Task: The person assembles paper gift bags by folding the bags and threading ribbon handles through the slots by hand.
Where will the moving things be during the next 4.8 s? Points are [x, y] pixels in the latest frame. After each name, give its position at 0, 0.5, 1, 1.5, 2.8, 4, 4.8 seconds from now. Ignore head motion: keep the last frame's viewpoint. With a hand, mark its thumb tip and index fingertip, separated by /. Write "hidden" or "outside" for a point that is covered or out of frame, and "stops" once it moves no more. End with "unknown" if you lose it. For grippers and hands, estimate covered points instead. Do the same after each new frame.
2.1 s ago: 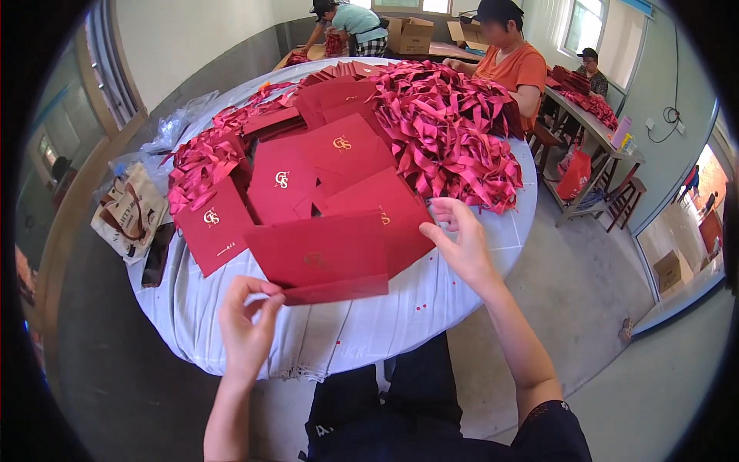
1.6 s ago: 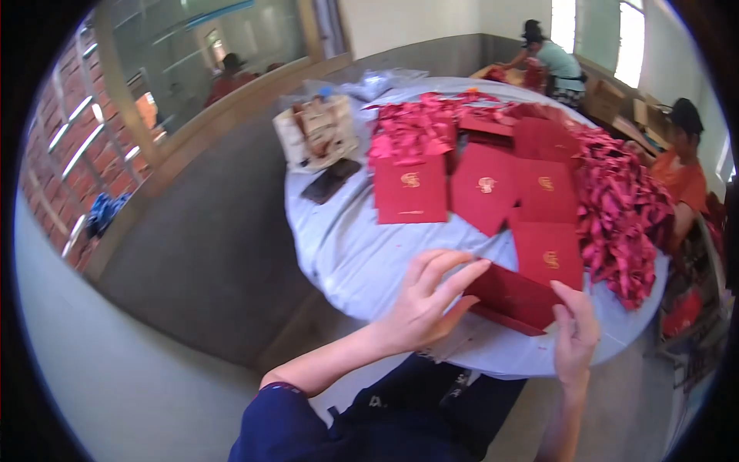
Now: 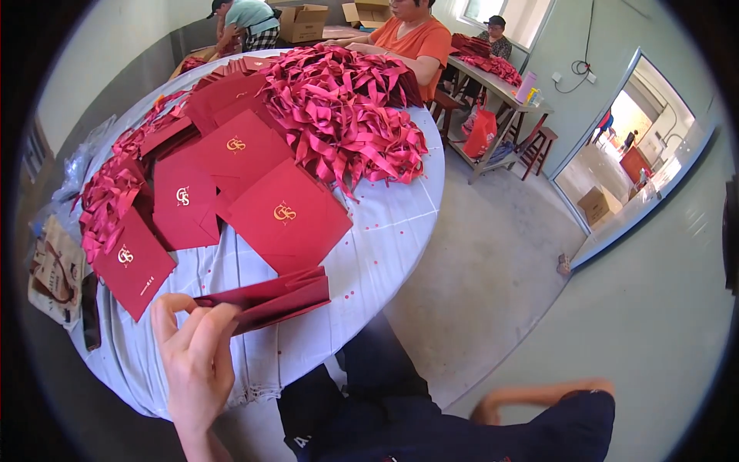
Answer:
red paper gift bag with gold logo: [268, 300] [271, 283] [268, 274] [273, 270] [259, 283] [256, 291] [271, 265]
pink-red satin ribbon handle: hidden hidden [345, 197] [370, 239] [283, 265] [278, 277] [347, 281]
left hand: [228, 325]/[231, 315] [238, 304]/[236, 296] [233, 295]/[232, 288] [221, 293]/[226, 277] [209, 266]/[216, 249] [214, 271]/[217, 254] [249, 314]/[244, 283]
right hand: [473, 423]/[463, 421] [409, 224]/[407, 213] [352, 209]/[356, 209] [356, 229]/[373, 236] [252, 256]/[252, 249] [248, 275]/[246, 269] [264, 300]/[269, 301]

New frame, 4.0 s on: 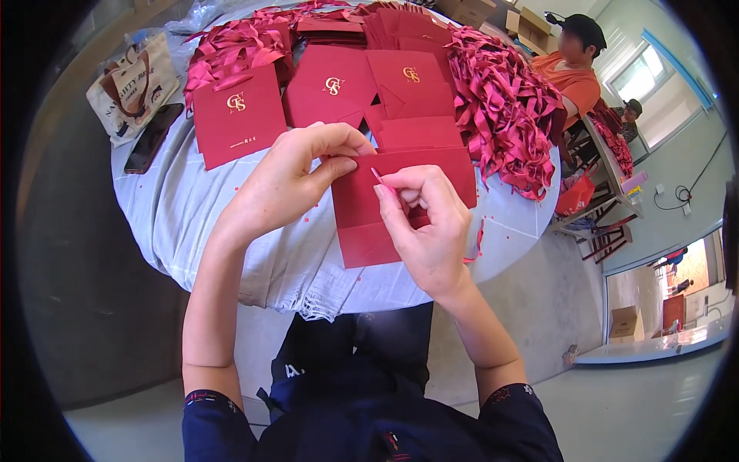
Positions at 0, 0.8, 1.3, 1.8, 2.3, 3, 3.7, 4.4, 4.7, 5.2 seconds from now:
red paper gift bag with gold logo: [383, 208] [433, 192] [435, 199] [452, 216] [452, 227] [425, 231] [422, 230] [430, 228] [434, 220] [437, 214]
pink-red satin ribbon handle: [416, 208] [488, 248] [486, 267] [488, 282] [489, 288] [454, 291] [419, 294] [418, 294] [426, 263] [388, 222]
left hand: [351, 164]/[363, 151] [373, 225]/[397, 193] [374, 243]/[402, 221] [386, 246]/[414, 228] [387, 251]/[420, 235] [388, 231]/[417, 212] [378, 217]/[395, 192] [378, 213]/[395, 191] [386, 219]/[405, 198] [386, 219]/[406, 198]
right hand: [384, 189]/[390, 181] [394, 220]/[408, 223] [394, 228]/[414, 230] [399, 243]/[416, 248] [403, 251]/[421, 258] [433, 225]/[458, 215] [406, 199]/[404, 202] [388, 197]/[393, 201] [397, 153]/[390, 160] [371, 75]/[365, 84]

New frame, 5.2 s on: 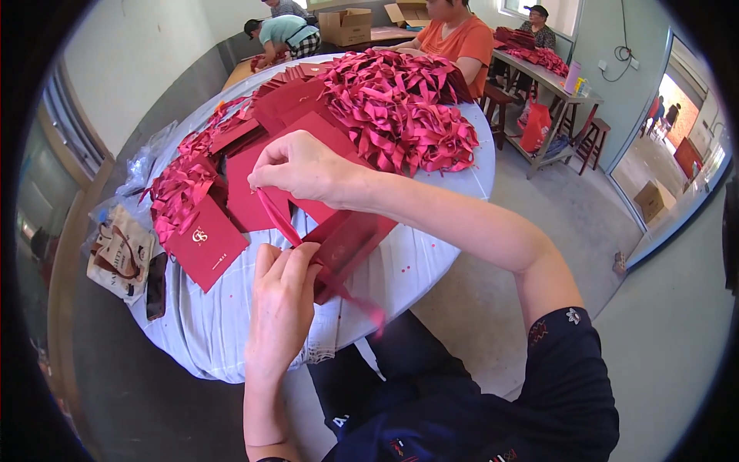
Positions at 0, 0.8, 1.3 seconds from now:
red paper gift bag with gold logo: [344, 246] [322, 236] [317, 243]
pink-red satin ribbon handle: [321, 269] [324, 282] [342, 270]
left hand: [312, 270]/[312, 250] [297, 257]/[295, 239] [281, 250]/[277, 236]
right hand: [247, 184]/[250, 189] [328, 292]/[329, 281] [407, 287]/[398, 284]

